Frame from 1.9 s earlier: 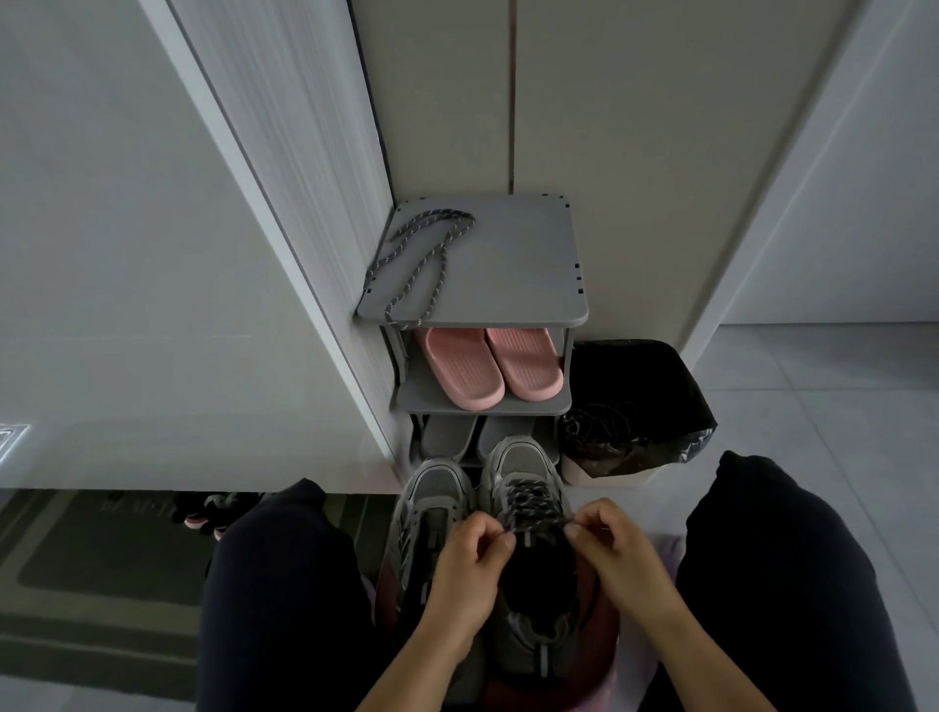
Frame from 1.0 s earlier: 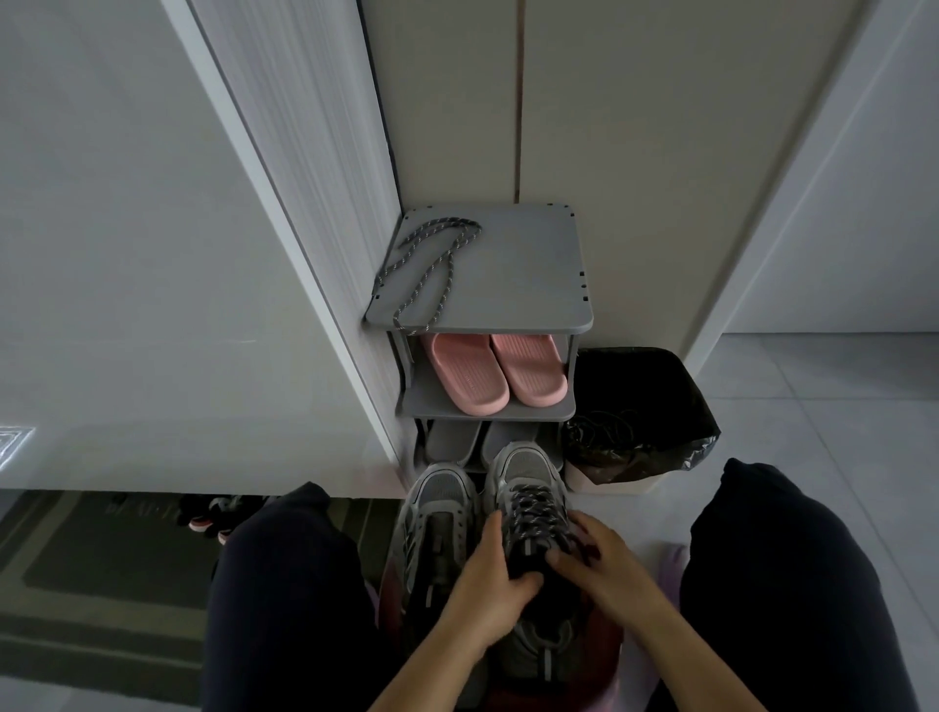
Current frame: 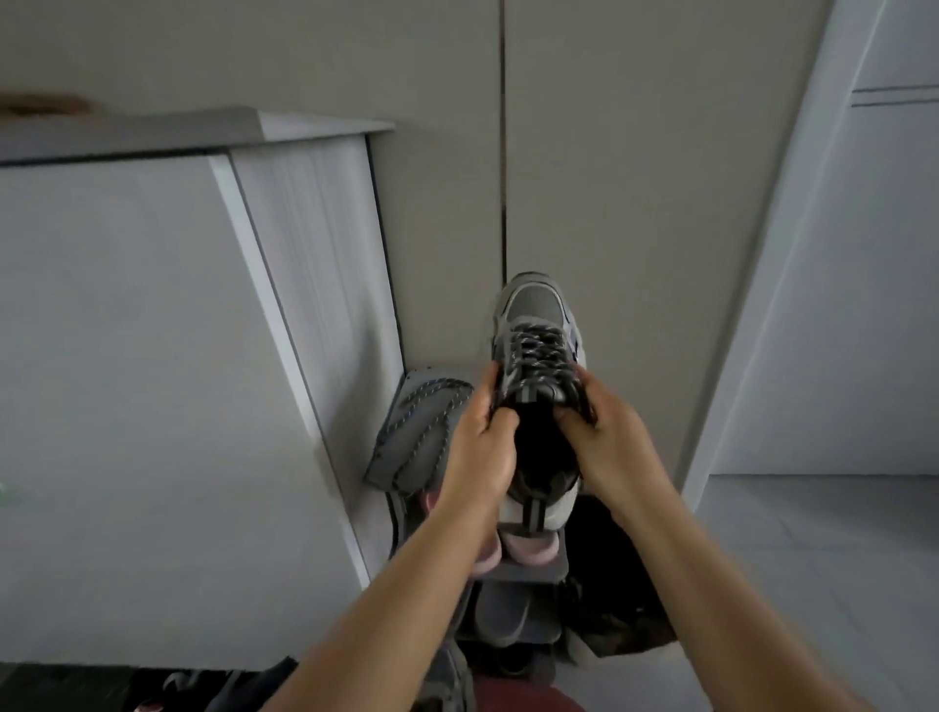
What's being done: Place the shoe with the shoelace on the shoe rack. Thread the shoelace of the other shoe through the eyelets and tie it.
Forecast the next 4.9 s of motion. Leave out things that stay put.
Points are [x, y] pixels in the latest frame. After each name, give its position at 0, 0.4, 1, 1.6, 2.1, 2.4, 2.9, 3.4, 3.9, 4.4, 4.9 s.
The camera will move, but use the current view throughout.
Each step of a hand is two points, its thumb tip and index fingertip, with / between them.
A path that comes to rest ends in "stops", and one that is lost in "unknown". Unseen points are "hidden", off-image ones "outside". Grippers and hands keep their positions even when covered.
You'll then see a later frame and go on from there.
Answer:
grey sneaker with speckled lace: [537, 399] [528, 420] [522, 416] stops
grey sneaker: [448, 683] [448, 683] [448, 683] [448, 683] [448, 683] outside outside outside stops
dark speckled shoelace: [423, 423] [423, 423] [423, 423] [429, 412] [462, 527] [527, 598] outside [526, 590] [482, 648] [484, 652] [489, 645]
left hand: [506, 413]/[505, 357] [502, 381]/[512, 360] [483, 358]/[486, 362] [426, 447]/[421, 452] [477, 658]/[479, 659] outside/[404, 690] outside/[520, 635] [440, 632]/[443, 647] [455, 673]/[455, 671] [475, 692]/[477, 684] [472, 682]/[474, 672]
right hand: [555, 401]/[547, 358] [547, 372]/[527, 361] [547, 364]/[539, 356] [543, 446]/[540, 417] [493, 541]/[474, 550] [559, 655]/[536, 692] outside [566, 626]/[558, 628] outside [497, 700]/outside [500, 705]/outside

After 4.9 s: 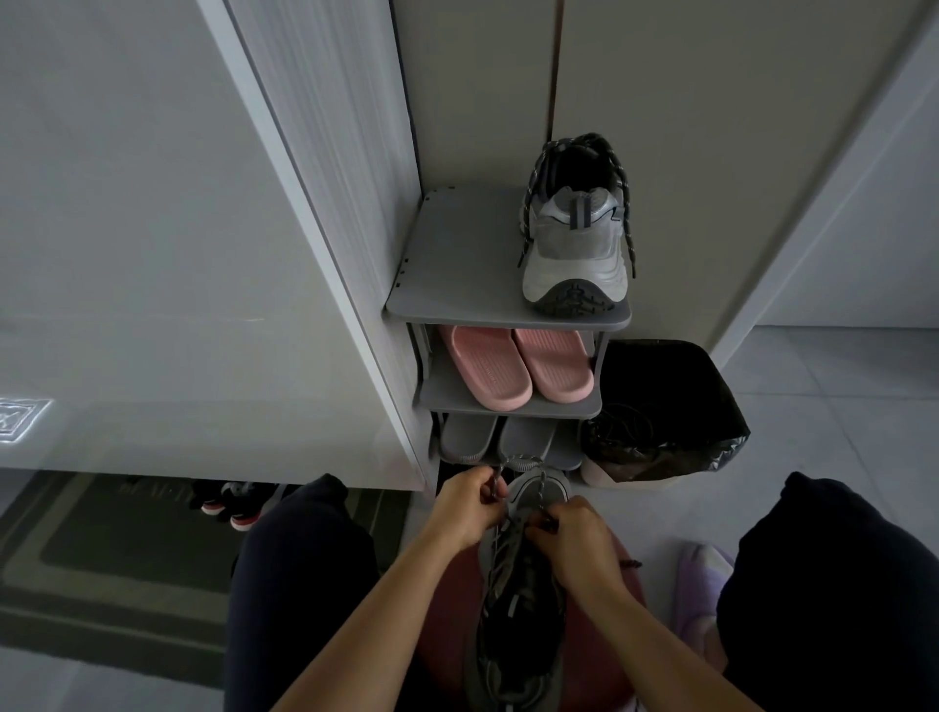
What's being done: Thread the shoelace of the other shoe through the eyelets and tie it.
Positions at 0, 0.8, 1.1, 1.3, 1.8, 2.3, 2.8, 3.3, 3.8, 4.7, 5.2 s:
grey sneaker: [521, 590] [517, 607] stops
dark speckled shoelace: [516, 473] [510, 477] [506, 480] [507, 478] [513, 473] [510, 484] [513, 485] [510, 485] [512, 503] [565, 503] [542, 494]
left hand: [502, 503]/[505, 494] [496, 505]/[495, 495] [492, 508]/[492, 500] [495, 505]/[494, 498] [501, 505]/[503, 495] [504, 505]/[505, 503] [503, 501]/[503, 508] [502, 503]/[503, 512] [507, 513]/[506, 519] [501, 529]/[500, 505] [532, 511]/[524, 512]
right hand: [529, 521]/[537, 529] [516, 537]/[523, 542] [523, 528]/[528, 542] [525, 527]/[528, 523] [518, 526]/[527, 524] [520, 526]/[529, 521] [519, 525]/[530, 521] [518, 525]/[529, 521] [519, 528]/[526, 525] [565, 514]/[572, 526] [543, 482]/[543, 493]

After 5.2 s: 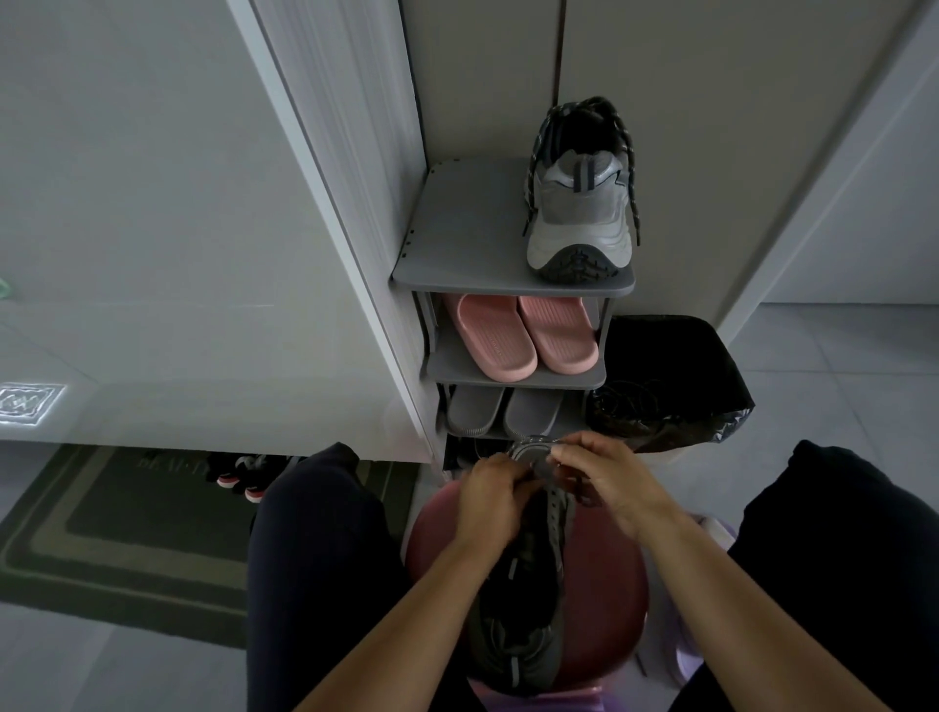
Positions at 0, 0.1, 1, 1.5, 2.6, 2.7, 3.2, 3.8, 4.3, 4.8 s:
dark speckled shoelace: [546, 458] [530, 475] [510, 488] [512, 486] [515, 476] [507, 473] [513, 424] [558, 388] [561, 487] [544, 482]
left hand: [536, 476]/[528, 477] [527, 470]/[529, 472] [492, 471]/[486, 476] [510, 484]/[487, 505] [518, 459]/[511, 481] [505, 450]/[494, 476] [522, 435]/[526, 441] [582, 480]/[597, 496] [523, 483]/[521, 474] [522, 492]/[518, 477]
right hand: [547, 447]/[547, 457] [528, 475]/[532, 473] [512, 494]/[522, 479] [516, 496]/[528, 484] [518, 495]/[531, 487] [514, 495]/[526, 486] [515, 427]/[514, 415] [589, 359]/[573, 364] [576, 472]/[574, 479] [550, 473]/[555, 482]

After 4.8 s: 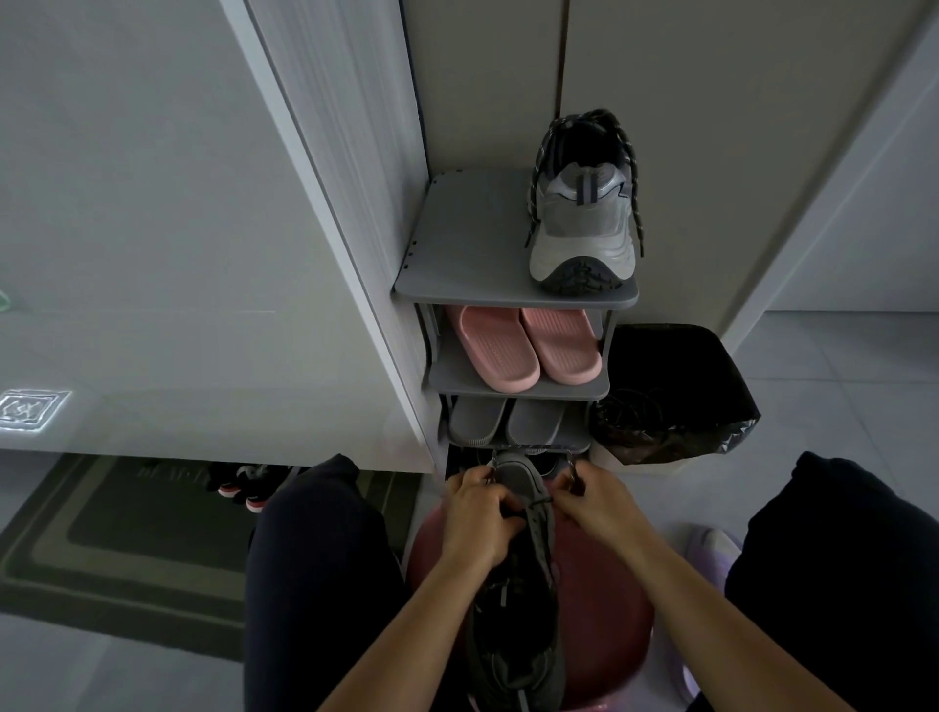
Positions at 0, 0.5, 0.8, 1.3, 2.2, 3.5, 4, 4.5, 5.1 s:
dark speckled shoelace: [547, 495] [541, 497] [533, 500] [527, 502] [529, 511] [555, 513] [528, 461] [546, 505] [508, 459]
left hand: [525, 505]/[520, 490] [522, 508]/[523, 494] [517, 509]/[524, 495] [519, 530]/[516, 522] [508, 499]/[505, 500] [532, 504]/[529, 495] [523, 414]/[512, 400] [530, 479]/[527, 492] [468, 479]/[480, 489]
right hand: [553, 486]/[558, 495] [542, 494]/[552, 507] [536, 499]/[550, 513] [526, 494]/[546, 505] [519, 531]/[546, 535] [548, 542]/[558, 512] [545, 546]/[551, 506] [548, 544]/[557, 527] [524, 442]/[520, 425]

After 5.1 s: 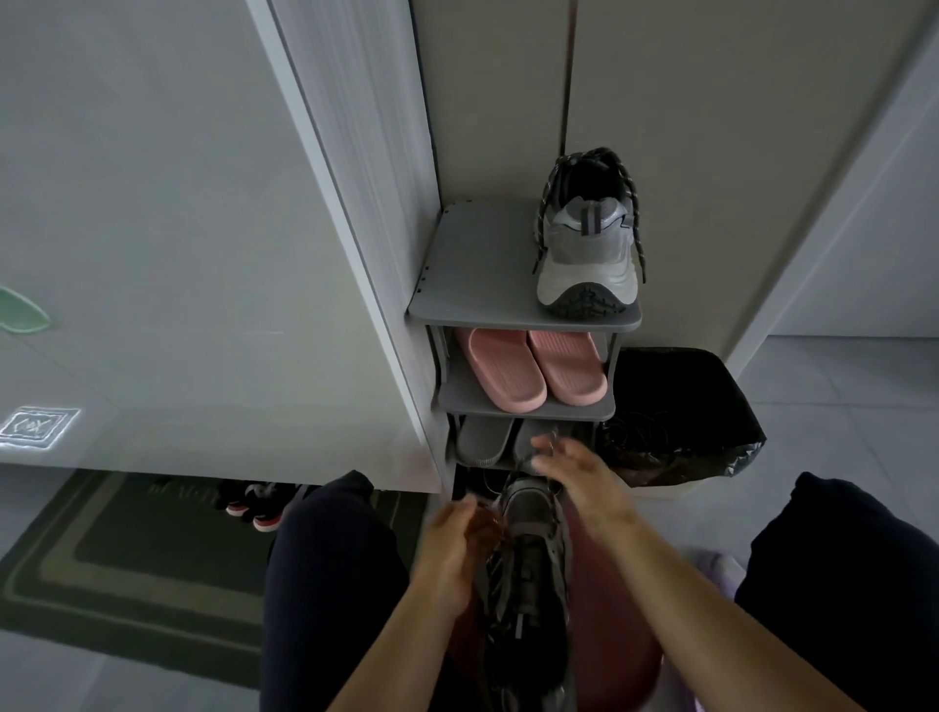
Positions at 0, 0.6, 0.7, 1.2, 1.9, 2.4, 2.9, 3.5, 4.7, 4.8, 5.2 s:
dark speckled shoelace: [516, 477] [495, 462] [457, 440] [537, 528] [515, 537] [509, 549] [503, 523] [561, 480] [493, 533] stops
left hand: [477, 497]/[488, 506] [417, 364]/[412, 392] [336, 323]/[323, 363] [539, 530]/[523, 509] [516, 525]/[500, 542] [541, 499]/[523, 526] [528, 472]/[513, 472] [487, 554]/[498, 541] [490, 532]/[488, 525] [493, 538]/[497, 525] [495, 533]/[500, 526]
right hand: [531, 461]/[527, 444] [545, 540]/[553, 512] [546, 542]/[558, 517] [547, 551]/[559, 525] [551, 539]/[550, 508] [543, 542]/[541, 512] [524, 513]/[522, 509] [603, 435]/[603, 433] [497, 549]/[511, 549] [502, 552]/[509, 551] [517, 542]/[510, 529]

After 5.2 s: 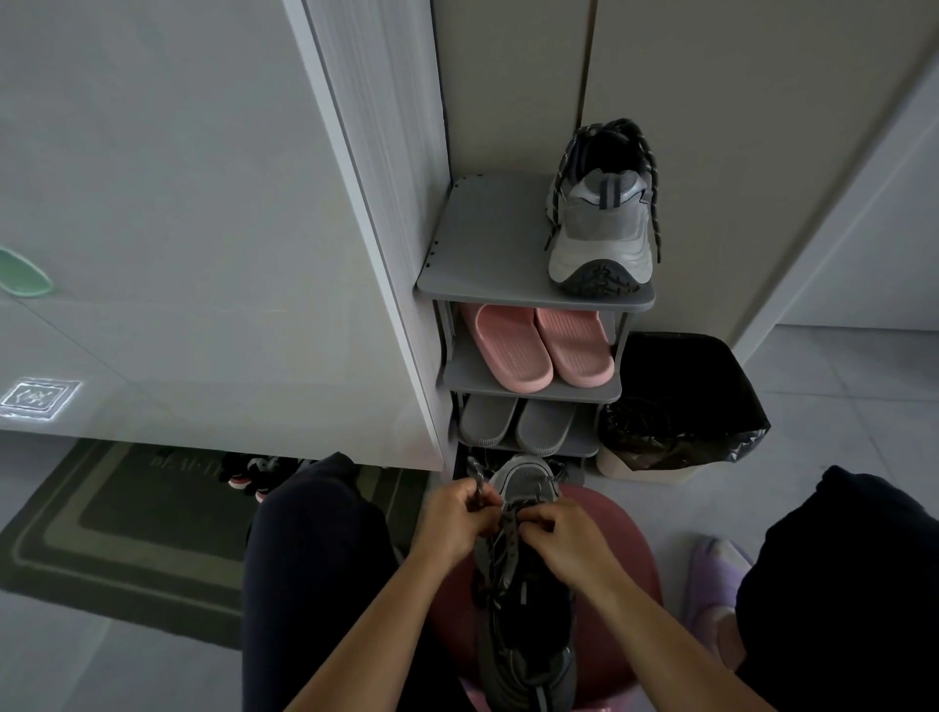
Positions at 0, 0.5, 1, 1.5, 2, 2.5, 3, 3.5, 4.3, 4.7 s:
dark speckled shoelace: [499, 505] [502, 505] [508, 455] [533, 494] [579, 504] [530, 499] [585, 500] [548, 513] [555, 537] [548, 549]
left hand: [498, 510]/[504, 503] [508, 508]/[508, 507] [500, 431]/[500, 428] [532, 507]/[519, 500] [515, 519]/[505, 475] [510, 520]/[505, 481] [509, 522]/[506, 482] [513, 519]/[509, 486] [528, 545]/[522, 532] [530, 510]/[549, 530]
right hand: [520, 519]/[513, 508] [517, 521]/[516, 527] [546, 515]/[543, 526] [599, 483]/[588, 485] [673, 469]/[673, 472] [548, 512]/[536, 485] [664, 486]/[671, 494] [567, 514]/[565, 509] [551, 518]/[557, 539] [527, 531]/[534, 558]

